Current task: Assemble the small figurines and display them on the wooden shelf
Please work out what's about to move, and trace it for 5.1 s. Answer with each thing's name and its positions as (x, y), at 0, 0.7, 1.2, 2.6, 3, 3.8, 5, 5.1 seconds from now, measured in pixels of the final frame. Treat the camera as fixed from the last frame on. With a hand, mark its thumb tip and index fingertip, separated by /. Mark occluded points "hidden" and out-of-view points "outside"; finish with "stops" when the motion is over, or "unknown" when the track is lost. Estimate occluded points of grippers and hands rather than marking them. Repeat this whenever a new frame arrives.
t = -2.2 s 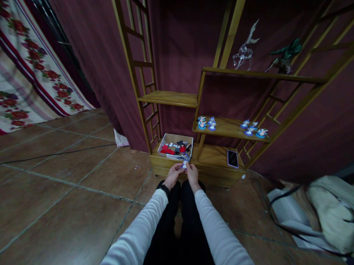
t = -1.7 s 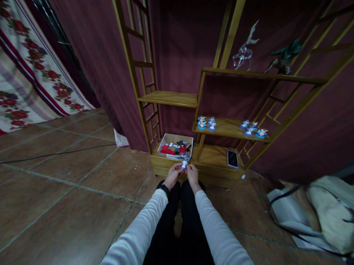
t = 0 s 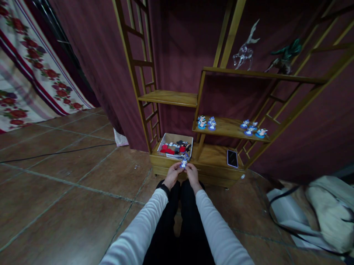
white and purple figurine on a round base: (184, 164) (184, 165) (182, 163) (187, 162) (210, 150) (221, 120) stops
right hand: (186, 167)/(184, 166) (182, 167)/(183, 163) (185, 166)/(184, 163) (186, 164)/(187, 159) (208, 151)/(211, 147) (220, 122)/(220, 119) (219, 125)/(221, 118) (219, 125)/(221, 118)

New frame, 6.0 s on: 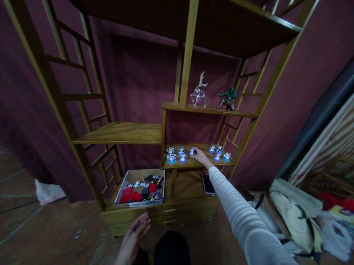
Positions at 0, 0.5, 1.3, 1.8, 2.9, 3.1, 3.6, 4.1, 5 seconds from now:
round purple figurine base: hidden hidden hidden hidden hidden hidden hidden (142, 188) (118, 187)
left hand: (146, 223)/(147, 215) (141, 223)/(141, 215) (133, 210)/(131, 204) (125, 193)/(123, 189) (123, 188)/(122, 184) (124, 187)/(123, 184) (124, 187)/(123, 184) (133, 188)/(134, 185) (119, 188)/(116, 188)
right hand: (191, 156)/(191, 149) (201, 161)/(202, 154) (156, 207)/(153, 205) (154, 188)/(152, 188) (153, 188)/(150, 187) (155, 190)/(153, 191) (152, 193)/(154, 188) (144, 187)/(144, 188) (144, 183)/(142, 184)

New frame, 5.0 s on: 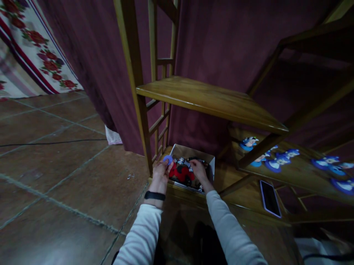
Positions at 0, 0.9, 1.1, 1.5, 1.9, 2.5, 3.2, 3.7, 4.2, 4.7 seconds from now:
round purple figurine base: (168, 160) (183, 163) (193, 168) (195, 168) (194, 167) (194, 169) (195, 167) (194, 169) (193, 172) (194, 174)
left hand: (169, 160)/(166, 159) (182, 166)/(180, 163) (191, 169)/(191, 167) (196, 168)/(195, 168) (195, 167)/(194, 168) (194, 169)/(193, 170) (196, 169)/(195, 169) (193, 168)/(191, 169) (190, 168)/(189, 166) (192, 170)/(190, 169)
right hand: (191, 163)/(188, 162) (198, 169)/(199, 164) (201, 171)/(201, 167) (199, 169)/(201, 165) (200, 168)/(201, 163) (199, 169)/(199, 164) (199, 169)/(200, 163) (196, 171)/(196, 164) (196, 169)/(195, 169) (197, 171)/(195, 172)

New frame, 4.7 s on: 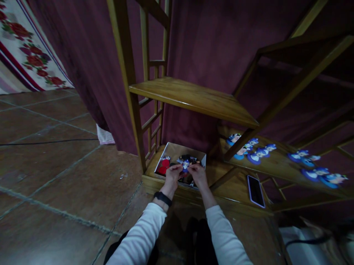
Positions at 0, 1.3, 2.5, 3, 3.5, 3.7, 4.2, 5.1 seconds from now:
round purple figurine base: (185, 170) (196, 230) (189, 225) (189, 224) (189, 222) (190, 222) (190, 224) (190, 226)
small white and purple figurine: (186, 165) (196, 219) (189, 215) stops
left hand: (184, 166)/(182, 166) (193, 225)/(192, 220) (186, 216)/(187, 215) (186, 213)/(187, 214) (186, 213)/(187, 214) (187, 215)/(188, 214) (190, 215)/(189, 215) (192, 217)/(190, 218)
right hand: (188, 168)/(187, 169) (203, 234)/(199, 222) (195, 220)/(193, 219) (196, 220)/(194, 220) (195, 218)/(192, 216) (196, 217)/(193, 216) (196, 219)/(193, 219) (195, 220)/(193, 217)

